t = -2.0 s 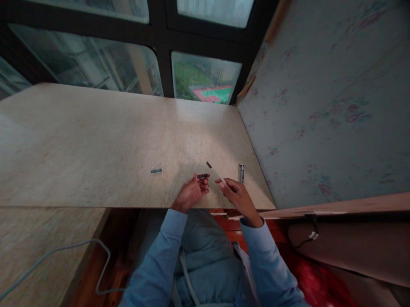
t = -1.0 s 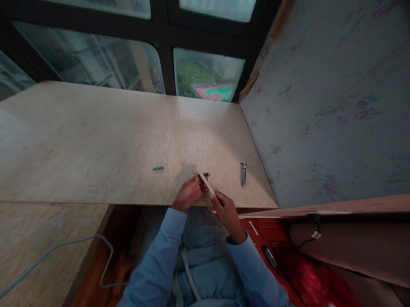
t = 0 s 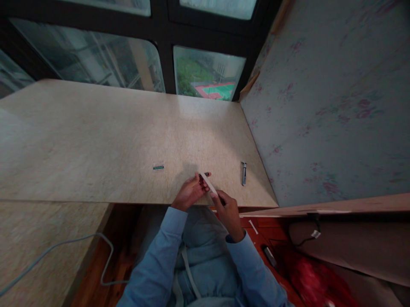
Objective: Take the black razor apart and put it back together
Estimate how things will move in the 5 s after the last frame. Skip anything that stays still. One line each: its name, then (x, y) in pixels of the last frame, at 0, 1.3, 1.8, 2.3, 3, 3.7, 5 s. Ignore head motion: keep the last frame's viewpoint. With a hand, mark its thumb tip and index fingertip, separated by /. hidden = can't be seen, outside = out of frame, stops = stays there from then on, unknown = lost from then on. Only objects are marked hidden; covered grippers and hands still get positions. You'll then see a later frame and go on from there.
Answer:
white toothbrush with black bristles: (211, 187) (214, 187) (209, 187) (214, 187) (215, 187) (213, 188) (249, 187)
black razor cartridge with green strip: (205, 175) (202, 175) (204, 174) (203, 175) (202, 175) (204, 175) (233, 168)
left hand: (200, 173)/(208, 174) (201, 173)/(207, 175) (200, 173)/(207, 174) (201, 173)/(206, 176) (201, 174)/(206, 177) (202, 175)/(208, 176) (238, 175)/(236, 167)
right hand: (213, 194)/(208, 194) (215, 194)/(211, 199) (210, 195)/(206, 199) (215, 193)/(211, 199) (216, 194)/(214, 202) (217, 196)/(214, 204) (249, 195)/(241, 195)

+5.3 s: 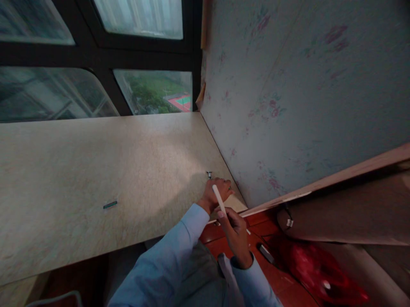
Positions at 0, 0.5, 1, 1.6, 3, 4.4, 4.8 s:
white toothbrush with black bristles: (220, 202) (223, 198) (221, 199) (219, 199) (193, 185) stops
black razor cartridge with green strip: (203, 185) (217, 185) (229, 185) stops
black razor cartridge with green strip: (110, 205) (110, 205) (110, 205) (110, 205) (110, 205) (109, 208) (142, 214)
clear plastic cartridge cover: (110, 202) (110, 202) (110, 202) (110, 202) (110, 202) (108, 207) (141, 212)
left hand: (239, 192)/(229, 192) (237, 193)/(231, 188) (216, 188)/(219, 182) (212, 190)/(215, 189) (170, 203)/(176, 201) (116, 212)/(107, 195) (147, 220)/(140, 201)
right hand: (220, 213)/(214, 213) (224, 209)/(217, 210) (221, 211)/(216, 212) (219, 209)/(216, 214) (195, 191)/(201, 190) (158, 219)/(161, 220) (154, 219)/(155, 213)

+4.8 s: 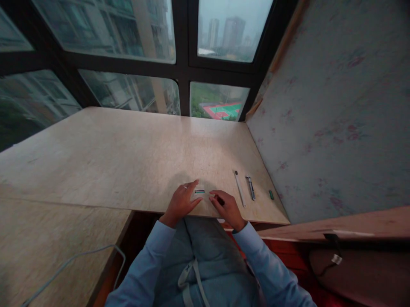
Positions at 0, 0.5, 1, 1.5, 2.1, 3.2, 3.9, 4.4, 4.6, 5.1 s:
black and silver razor handle: (250, 188) (250, 188) (250, 188) (250, 188) (250, 188) (252, 183) (227, 200) (220, 204) (215, 204) (226, 212)
black razor cartridge with green strip: (199, 192) (215, 200) (248, 201) (273, 204) (277, 202) (275, 202) (247, 194) (233, 192) (247, 190) (241, 192)
clear plastic cartridge cover: (199, 189) (214, 197) (233, 194) (248, 192) (264, 191) stops
left hand: (201, 198)/(199, 182) (216, 206)/(217, 189) (235, 201)/(233, 185) (268, 197)/(267, 186) (265, 191)/(262, 181) (254, 182)/(251, 180) (227, 194)/(232, 197) (221, 195)/(226, 204) (217, 194)/(222, 202) (226, 199)/(233, 208)
right hand: (211, 198)/(209, 194) (216, 203)/(214, 201) (250, 206)/(246, 200) (273, 209)/(270, 204) (277, 207)/(274, 203) (277, 207)/(273, 203) (249, 199)/(244, 194) (236, 198)/(233, 193) (248, 193)/(244, 190) (241, 196)/(240, 192)

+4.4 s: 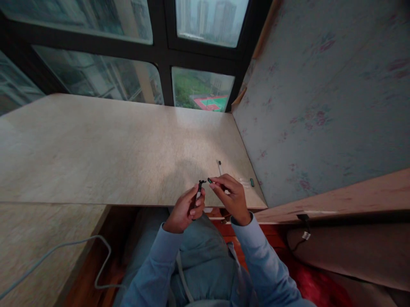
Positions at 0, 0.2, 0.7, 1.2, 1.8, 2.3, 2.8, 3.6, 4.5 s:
black and silver razor handle: (198, 194) (192, 193) (201, 200) (203, 202) (205, 196) (204, 194) (200, 195) (203, 195) (203, 196)
black razor cartridge with green strip: (210, 181) (224, 178) (218, 180) (216, 184) (217, 185) (216, 185) stops
left hand: (199, 184)/(205, 193) (193, 184)/(199, 192) (202, 188)/(210, 196) (206, 189)/(211, 197) (210, 191)/(215, 200) (210, 192)/(214, 200) (208, 193)/(210, 198) (209, 194)/(211, 201) (208, 194)/(211, 197)
right hand: (213, 186)/(210, 182) (225, 180)/(221, 178) (218, 184)/(218, 181) (216, 186)/(214, 183) (217, 188)/(216, 185) (216, 187)/(214, 184) (219, 188)/(210, 182) (220, 189)/(214, 183) (219, 188)/(213, 182)

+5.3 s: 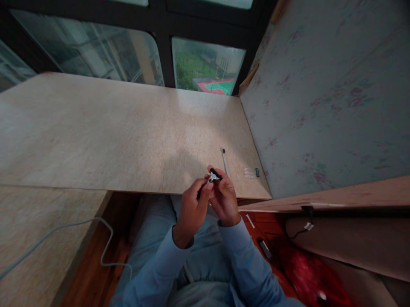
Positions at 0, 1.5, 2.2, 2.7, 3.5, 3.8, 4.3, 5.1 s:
black and silver razor handle: (205, 186) (204, 186) (204, 184) (204, 182) (210, 177) (222, 171) (238, 163) (234, 163)
black razor cartridge with green strip: (216, 174) (214, 177) (214, 176) (212, 174) (207, 160) (221, 156) (237, 150) (230, 153)
left hand: (210, 185)/(214, 185) (209, 185)/(213, 190) (206, 180)/(209, 190) (205, 179)/(209, 186) (205, 164)/(210, 170) (219, 159)/(223, 166) (218, 164)/(219, 164) (220, 170)/(223, 171)
right hand: (222, 179)/(216, 172) (218, 183)/(215, 176) (218, 181)/(218, 173) (222, 180)/(220, 175) (220, 182)/(220, 177) (221, 181)/(221, 178) (239, 172)/(238, 172) (237, 171)/(237, 175)

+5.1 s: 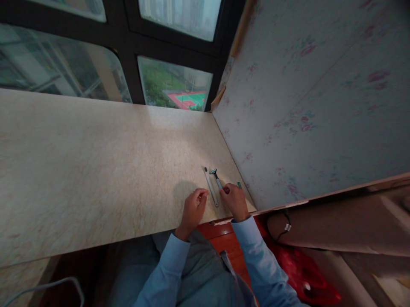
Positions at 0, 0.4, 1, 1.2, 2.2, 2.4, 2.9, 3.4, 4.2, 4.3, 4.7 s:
black and silver razor handle: (218, 182) (219, 182) (226, 178) (224, 180) (219, 183) stops
left hand: (207, 194)/(209, 194) (207, 194)/(209, 194) (207, 195)/(209, 194) (207, 195)/(209, 194) (206, 196)/(209, 193) (214, 201)/(217, 192) (215, 204)/(218, 198) stops
right hand: (222, 189)/(223, 193) (223, 191)/(223, 193) (230, 185)/(229, 182) (228, 188)/(226, 183) (223, 192)/(222, 191) (235, 190)/(232, 184) (243, 191)/(234, 181) (243, 189)/(233, 181) (236, 193)/(240, 182) stops

